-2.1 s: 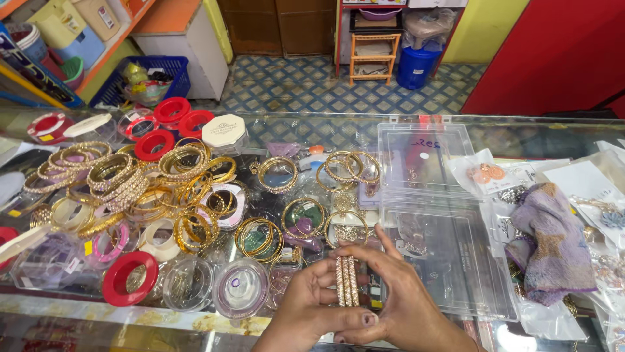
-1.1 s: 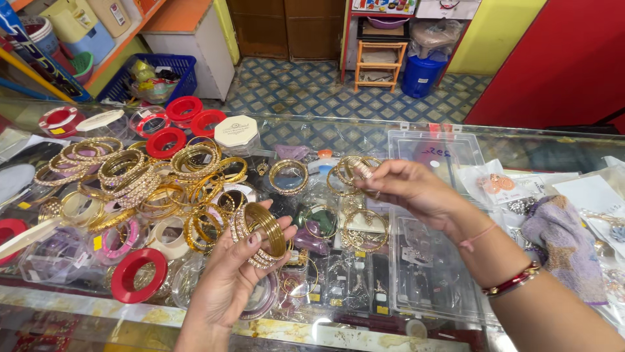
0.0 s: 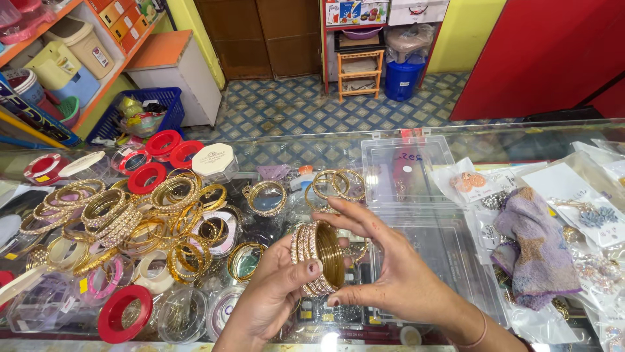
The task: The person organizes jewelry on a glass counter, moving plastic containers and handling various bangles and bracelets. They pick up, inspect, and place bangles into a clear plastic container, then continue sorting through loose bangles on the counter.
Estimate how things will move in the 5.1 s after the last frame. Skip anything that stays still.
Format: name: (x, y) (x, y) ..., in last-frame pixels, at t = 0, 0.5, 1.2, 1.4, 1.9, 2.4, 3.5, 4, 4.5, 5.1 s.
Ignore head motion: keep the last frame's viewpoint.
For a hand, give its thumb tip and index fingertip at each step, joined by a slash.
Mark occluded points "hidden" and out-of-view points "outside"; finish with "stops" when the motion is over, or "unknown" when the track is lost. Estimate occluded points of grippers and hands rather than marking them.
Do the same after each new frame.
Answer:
stack of gold stone-studded bangles: (311, 259) (323, 267) (349, 290) (356, 289) (394, 260) (397, 240) (376, 263) (411, 270) stops
pair of gold stone-studded bangles: (327, 256) (340, 265) (369, 289) (377, 289) (412, 262) (407, 239) (377, 249) (404, 249) stops
left hand: (318, 264)/(329, 233) (348, 298)/(347, 246) (380, 320)/(372, 272) (390, 320)/(382, 273) (426, 287)/(393, 227) (414, 300)/(374, 235) (373, 345)/(383, 305) outside outside outside/(355, 345)
right hand: (332, 310)/(332, 198) (332, 328)/(326, 230) (366, 345)/(358, 261) (378, 344)/(375, 258) (420, 309)/(416, 235) (424, 292)/(430, 232) (400, 334)/(398, 289) outside outside outside/(364, 350)

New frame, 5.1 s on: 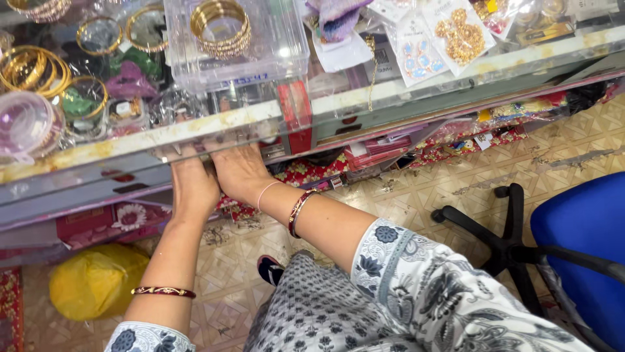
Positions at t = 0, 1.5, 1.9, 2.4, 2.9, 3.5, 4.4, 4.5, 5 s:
small clear plastic bag: hidden (225, 174) (187, 160) (102, 64) outside outside outside outside outside
left hand: (205, 159)/(181, 120) (246, 199)/(225, 174) (206, 208)/(176, 202) (79, 99)/(21, 60) (99, 22)/outside outside (95, 45)/outside (110, 52)/outside (121, 29)/outside
right hand: (216, 156)/(200, 130) (237, 175)/(236, 165) (207, 167)/(212, 152) (126, 33)/outside outside outside outside outside outside

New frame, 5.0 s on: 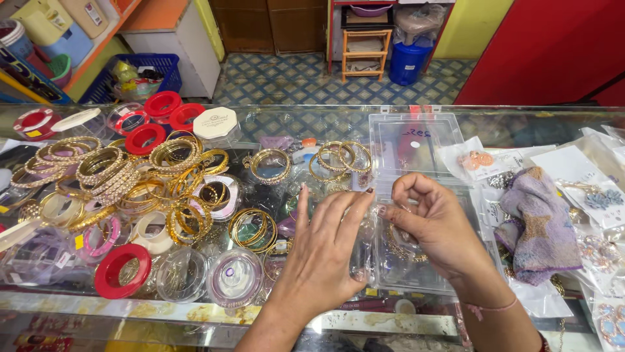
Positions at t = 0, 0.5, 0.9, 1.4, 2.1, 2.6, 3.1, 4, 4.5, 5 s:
pair of gold stone-studded bangles: (405, 236) (405, 236) (405, 236) (404, 231) (421, 204) (390, 196) (411, 195) (382, 211) (385, 209) (380, 213)
small clear plastic bag: (371, 240) (367, 236) (363, 224) (361, 221) (364, 216) (366, 211) (356, 203) (387, 213) (381, 210) (394, 219)
left hand: (366, 276)/(364, 192) (362, 283)/(353, 193) (354, 263)/(343, 177) (357, 262)/(350, 171) (358, 257)/(350, 170) (369, 253)/(356, 162) (354, 243)/(333, 157) (381, 253)/(378, 163) (356, 197)/(341, 169) (351, 198)/(369, 186)
right hand: (385, 212)/(394, 198) (391, 202)/(404, 185) (397, 235)/(404, 198) (405, 259)/(412, 241) (445, 226)/(439, 221) (429, 206)/(415, 205) (447, 208)/(436, 207) (428, 215)/(412, 211) (434, 207)/(418, 203) (431, 214)/(428, 190)

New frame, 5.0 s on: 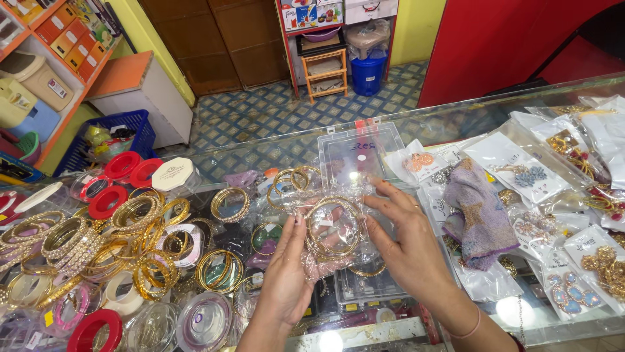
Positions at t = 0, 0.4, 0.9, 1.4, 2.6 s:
pair of gold stone-studded bangles: (334, 227) (320, 233) (307, 223) (299, 234) (311, 238)
small clear plastic bag: (338, 233) (327, 235) (311, 230) (307, 244) (316, 252)
left hand: (295, 221)/(314, 205) (297, 222)/(313, 209) (237, 223)/(302, 202) (225, 215)/(304, 187) (285, 222)/(317, 201)
right hand: (368, 222)/(362, 200) (362, 229)/(341, 207) (355, 228)/(344, 214) (339, 261)/(327, 247) (341, 266)/(333, 245)

